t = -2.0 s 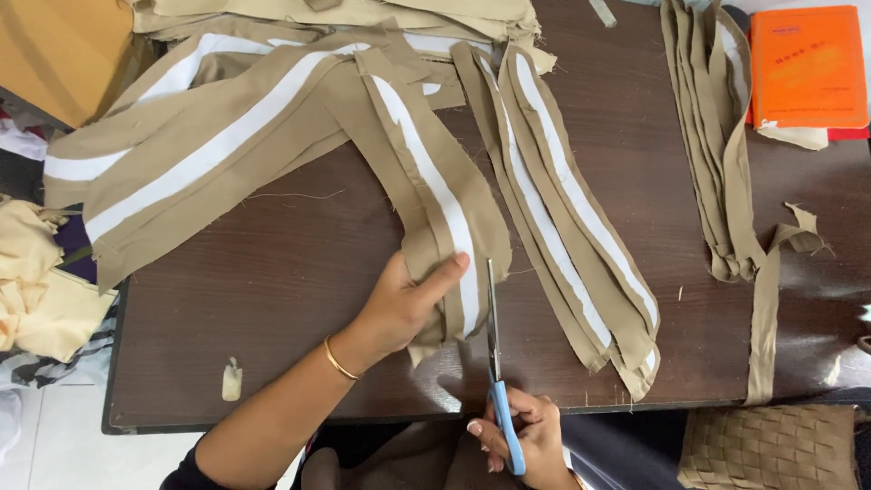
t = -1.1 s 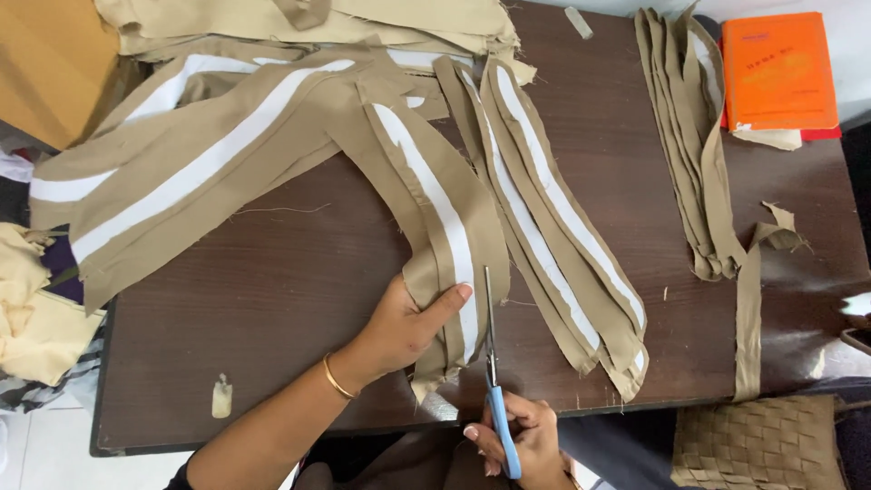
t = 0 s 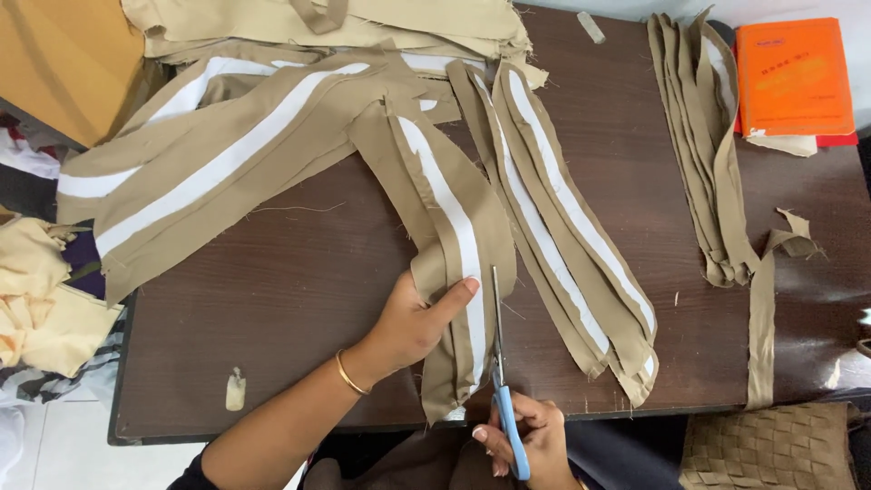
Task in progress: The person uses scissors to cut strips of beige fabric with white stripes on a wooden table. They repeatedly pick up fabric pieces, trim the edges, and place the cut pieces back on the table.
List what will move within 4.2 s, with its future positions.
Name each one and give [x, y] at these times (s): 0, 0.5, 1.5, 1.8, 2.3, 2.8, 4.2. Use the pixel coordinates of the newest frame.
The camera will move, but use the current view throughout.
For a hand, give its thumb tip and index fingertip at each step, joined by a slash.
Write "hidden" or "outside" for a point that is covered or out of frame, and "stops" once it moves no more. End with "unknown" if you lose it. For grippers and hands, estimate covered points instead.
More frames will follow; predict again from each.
beige fabric strip with white stripe: [459, 252] [460, 267] [463, 293] stops
left hand: [473, 277]/[484, 259] [476, 277]/[488, 254] [472, 274]/[484, 263] [472, 275]/[484, 269] [469, 271]/[484, 262] [472, 275]/[485, 251] [457, 264]/[466, 255]

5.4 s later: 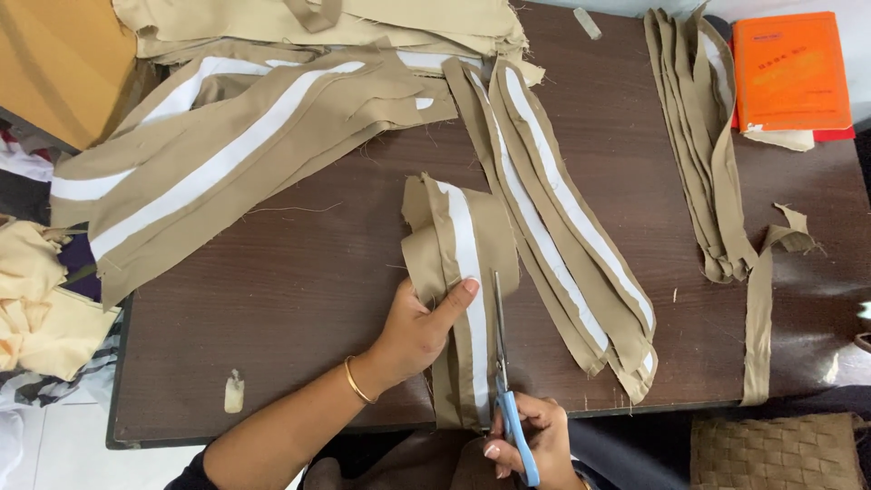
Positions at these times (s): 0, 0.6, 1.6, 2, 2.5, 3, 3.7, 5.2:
beige fabric strip with white stripe: [463, 299] [469, 302] [457, 280] [461, 289] [467, 289] [463, 288] [463, 287] [452, 292]
left hand: [471, 281]/[482, 272] [478, 289]/[488, 286] [464, 276]/[473, 252] [468, 280]/[445, 312] [477, 287]/[448, 323] [469, 285]/[479, 260] [461, 275]/[469, 244] [449, 265]/[448, 222]
right hand: [480, 443]/[498, 438] [472, 431]/[498, 435] [472, 443]/[495, 443] [471, 432]/[495, 436] [474, 437]/[495, 434] [464, 429]/[496, 440] [467, 434]/[489, 440] [460, 449]/[485, 442]

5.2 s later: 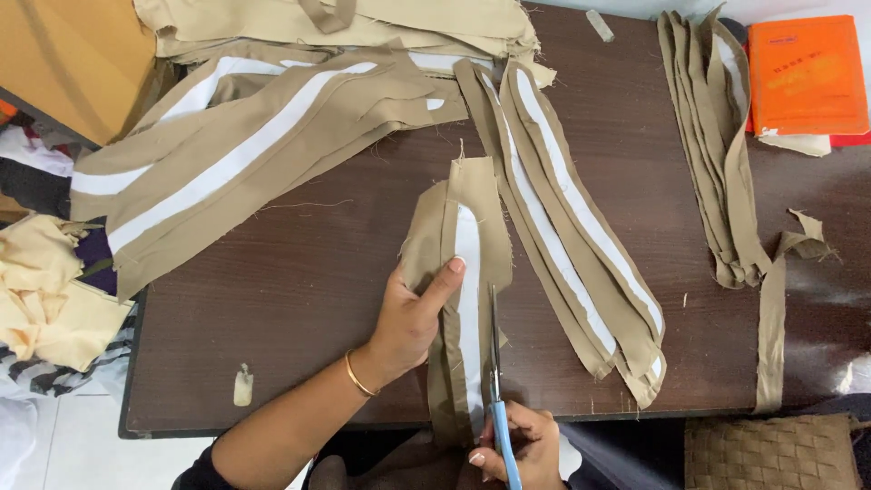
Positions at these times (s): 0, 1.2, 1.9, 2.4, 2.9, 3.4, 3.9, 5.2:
beige fabric strip with white stripe: [460, 293] [466, 298] [469, 304] [470, 304] [472, 316] stops
left hand: [457, 265]/[456, 224] [463, 273]/[472, 249] [468, 276]/[476, 250] [468, 276]/[474, 241] [475, 278]/[486, 260] [481, 288]/[494, 272] [481, 284]/[483, 294] [477, 282]/[486, 290]
right hand: [465, 450]/[490, 443] [460, 426]/[489, 444] [469, 438]/[489, 431] [461, 421]/[486, 437] [469, 441]/[489, 437] [472, 438]/[493, 433] [466, 426]/[487, 433] [463, 419]/[488, 438]

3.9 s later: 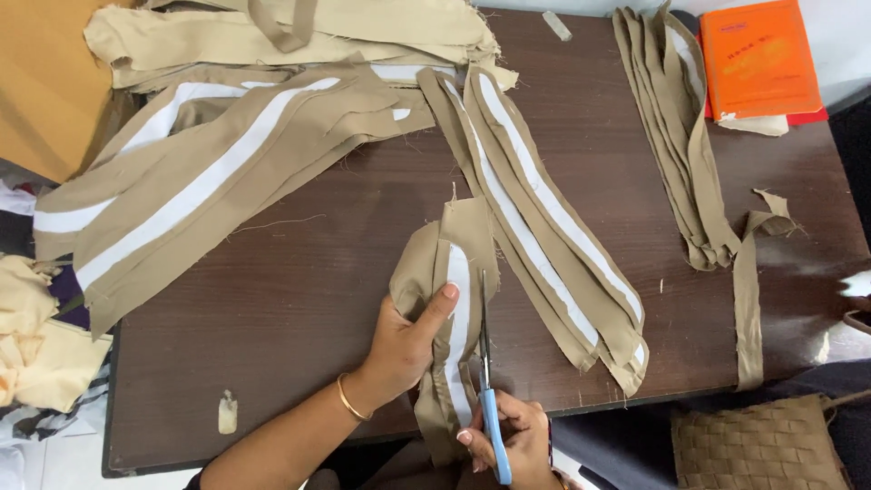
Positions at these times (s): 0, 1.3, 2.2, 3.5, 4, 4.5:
blue-handled scissors: [486, 378] [484, 376] [484, 379] [489, 376] [491, 376] [510, 377]
beige fabric strip with white stripe: [449, 320] [446, 321] [446, 325] [445, 330] [446, 330] [451, 338]
left hand: [453, 288]/[457, 298] [450, 287]/[460, 294] [451, 288]/[443, 318] [454, 289]/[420, 325] [454, 290]/[433, 322] [465, 300]/[433, 332]
right hand: [453, 431]/[475, 436] [450, 424]/[476, 441] [452, 435]/[471, 438] [454, 429]/[477, 439] [458, 427]/[487, 441] [483, 434]/[507, 435]

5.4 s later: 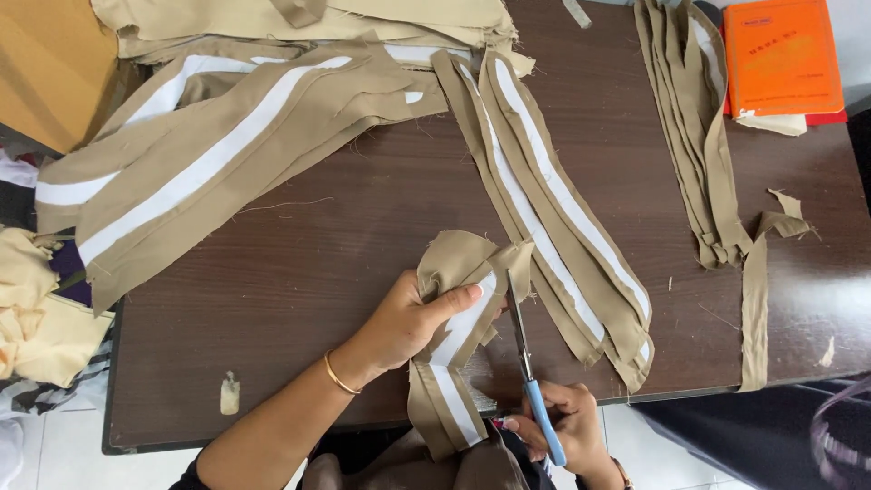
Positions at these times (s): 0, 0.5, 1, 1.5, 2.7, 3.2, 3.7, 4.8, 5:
blue-handled scissors: [527, 369] [518, 371] [512, 365] [510, 361] [520, 362] [526, 370] [535, 373] stops
beige fabric strip with white stripe: [456, 331] [464, 334] [462, 331] [461, 329] [456, 328] [451, 337] [449, 342] [443, 349] [442, 350]
left hand: [480, 291]/[428, 318] [484, 292]/[442, 324] [481, 291]/[443, 322] [480, 290]/[437, 323] [479, 288]/[458, 315] [477, 299]/[434, 317] [481, 312]/[497, 313] [478, 322]/[501, 314] [478, 324]/[505, 302]
right hand: [503, 420]/[534, 429] [503, 444]/[505, 424] [484, 424]/[499, 423] [480, 413]/[500, 424] [494, 411]/[521, 423] [502, 426]/[531, 429] [512, 428]/[539, 427] stops

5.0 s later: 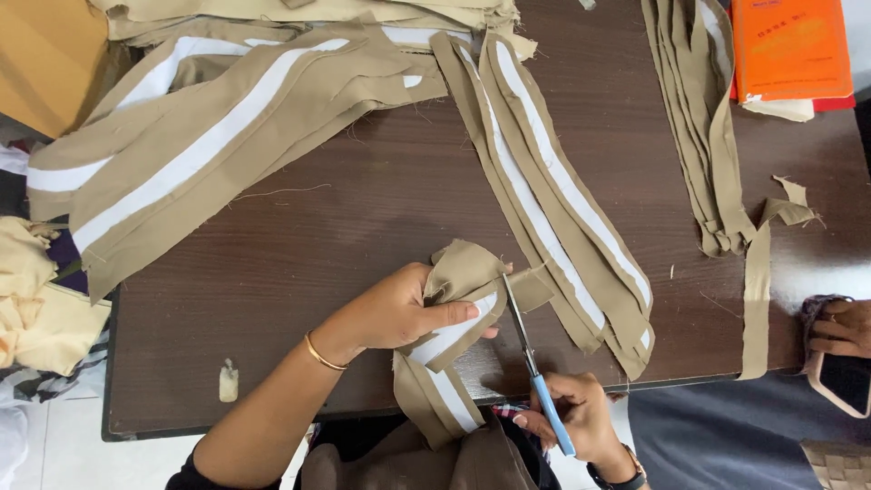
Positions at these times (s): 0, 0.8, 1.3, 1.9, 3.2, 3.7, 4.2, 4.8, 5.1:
blue-handled scissors: [532, 365] [529, 364] [532, 361] [526, 361] [368, 448] [545, 389] [613, 357] [661, 253] [708, 409]
beige fabric strip with white stripe: [442, 339] [443, 345] [444, 347] [443, 346] hidden [108, 401] [530, 162] [549, 199] [558, 201]
left hand: [479, 313]/[506, 291] [485, 322]/[517, 279] [483, 326]/[496, 303] [480, 324]/[472, 320] unknown
right hand: [510, 419]/[541, 421] [507, 411]/[538, 419] [518, 431]/[535, 417] [502, 411]/[540, 421] [417, 483]/[432, 469] [553, 470]/[561, 441] [581, 439]/[586, 376] [618, 302]/[639, 295] [774, 354]/[737, 343]

